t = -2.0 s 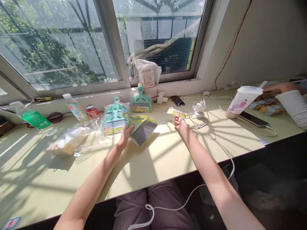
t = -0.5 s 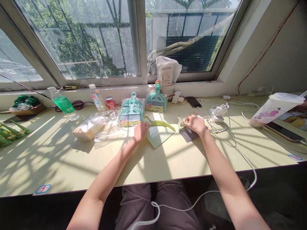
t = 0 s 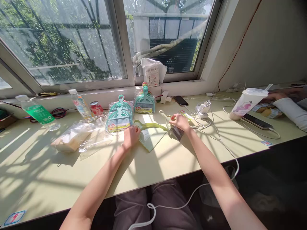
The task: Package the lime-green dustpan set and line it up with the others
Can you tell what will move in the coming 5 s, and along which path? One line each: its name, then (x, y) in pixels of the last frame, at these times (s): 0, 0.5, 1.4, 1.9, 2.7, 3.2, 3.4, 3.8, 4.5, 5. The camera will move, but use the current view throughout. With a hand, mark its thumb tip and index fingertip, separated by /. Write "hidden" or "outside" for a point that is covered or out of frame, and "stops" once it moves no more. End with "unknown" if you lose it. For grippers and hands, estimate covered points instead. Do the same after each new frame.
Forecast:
lime-green dustpan: (151, 135) (160, 138) (158, 140) (155, 138) (146, 128) (146, 128) (146, 126) (144, 124) (152, 116) (149, 123)
lime-green hand brush with grey bristles: (175, 129) (162, 140) (160, 143) (155, 141) (147, 130) (146, 131) (146, 129) (145, 126) (153, 117) (150, 123)
colourful paper label card: (190, 118) (190, 118) (190, 118) (190, 118) (183, 117) (150, 121) (147, 131) (146, 131) (155, 121) (152, 127)
clear plastic packaging bag: (97, 142) (97, 142) (97, 142) (97, 142) (97, 142) (97, 142) (97, 142) (97, 142) (97, 142) (91, 131)
left hand: (138, 129)/(138, 135) (144, 134)/(150, 132) (143, 134)/(148, 135) (141, 128)/(145, 126) (143, 126)/(141, 122) (141, 123)/(143, 124) (143, 124)/(144, 123) (145, 132)/(143, 120) (117, 115)/(115, 117) (103, 126)/(103, 128)
right hand: (169, 122)/(170, 122) (153, 133)/(154, 132) (150, 135)/(153, 136) (147, 131)/(151, 131) (178, 120)/(177, 120) (156, 123)/(154, 123) (153, 131)/(148, 134) (152, 132)/(149, 133) (157, 122)/(161, 120) (154, 125)/(158, 122)

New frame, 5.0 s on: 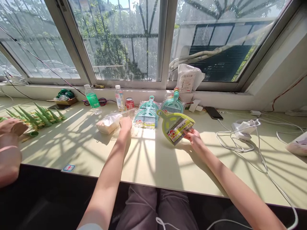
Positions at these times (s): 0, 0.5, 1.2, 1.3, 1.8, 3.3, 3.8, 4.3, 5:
lime-green dustpan: (176, 126) (175, 130) (179, 129) (176, 132) hidden (177, 119) (180, 119) (173, 123) (177, 121)
lime-green hand brush with grey bristles: (177, 127) (176, 131) (180, 129) (178, 133) hidden (178, 122) (180, 121) (174, 125) (178, 122)
colourful paper label card: (180, 130) (182, 133) (183, 130) (181, 134) hidden (182, 126) (184, 125) (177, 127) (180, 127)
clear plastic packaging bag: (126, 120) (144, 127) (148, 125) (149, 127) (154, 120) (179, 119) (182, 122) (176, 126) (179, 123)
left hand: (133, 119)/(133, 121) (152, 122)/(149, 123) (151, 122)/(150, 125) (153, 123)/(151, 125) (156, 124)/(160, 123) (173, 126)/(175, 125) (173, 138)/(175, 130) unknown

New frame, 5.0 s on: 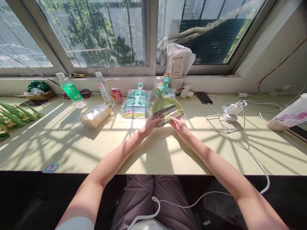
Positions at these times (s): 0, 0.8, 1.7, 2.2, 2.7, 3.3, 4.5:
lime-green dustpan: (166, 109) (159, 113) (165, 109) (171, 106) (173, 111) (171, 113) (136, 106)
lime-green hand brush with grey bristles: (167, 111) (160, 115) (165, 111) (171, 108) (173, 112) (171, 114) (136, 107)
colourful paper label card: (168, 115) (160, 118) (164, 115) (170, 112) (172, 116) (170, 117) (137, 111)
clear plastic packaging bag: (166, 111) (160, 115) (165, 110) (171, 107) (173, 111) (171, 113) (136, 107)
right hand: (168, 116)/(174, 116) (173, 114)/(170, 115) (173, 116)/(177, 113) (175, 116)/(179, 113) (176, 117)/(182, 115) (174, 117)/(180, 115) (143, 112)/(150, 107)

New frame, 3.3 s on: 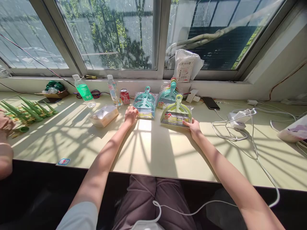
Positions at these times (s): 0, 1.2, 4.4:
lime-green dustpan: (177, 115) (143, 107) (141, 140)
lime-green hand brush with grey bristles: (177, 116) (143, 108) hidden
colourful paper label card: (176, 119) (143, 111) hidden
clear plastic packaging bag: (177, 116) (143, 107) (141, 141)
stack of bagged teal dustpan sets: (145, 105) (145, 105) (141, 128)
left hand: (137, 112)/(138, 114) (141, 114)/(135, 104) unknown
right hand: (180, 119)/(186, 117) (149, 113)/(156, 108) (146, 141)/(150, 121)

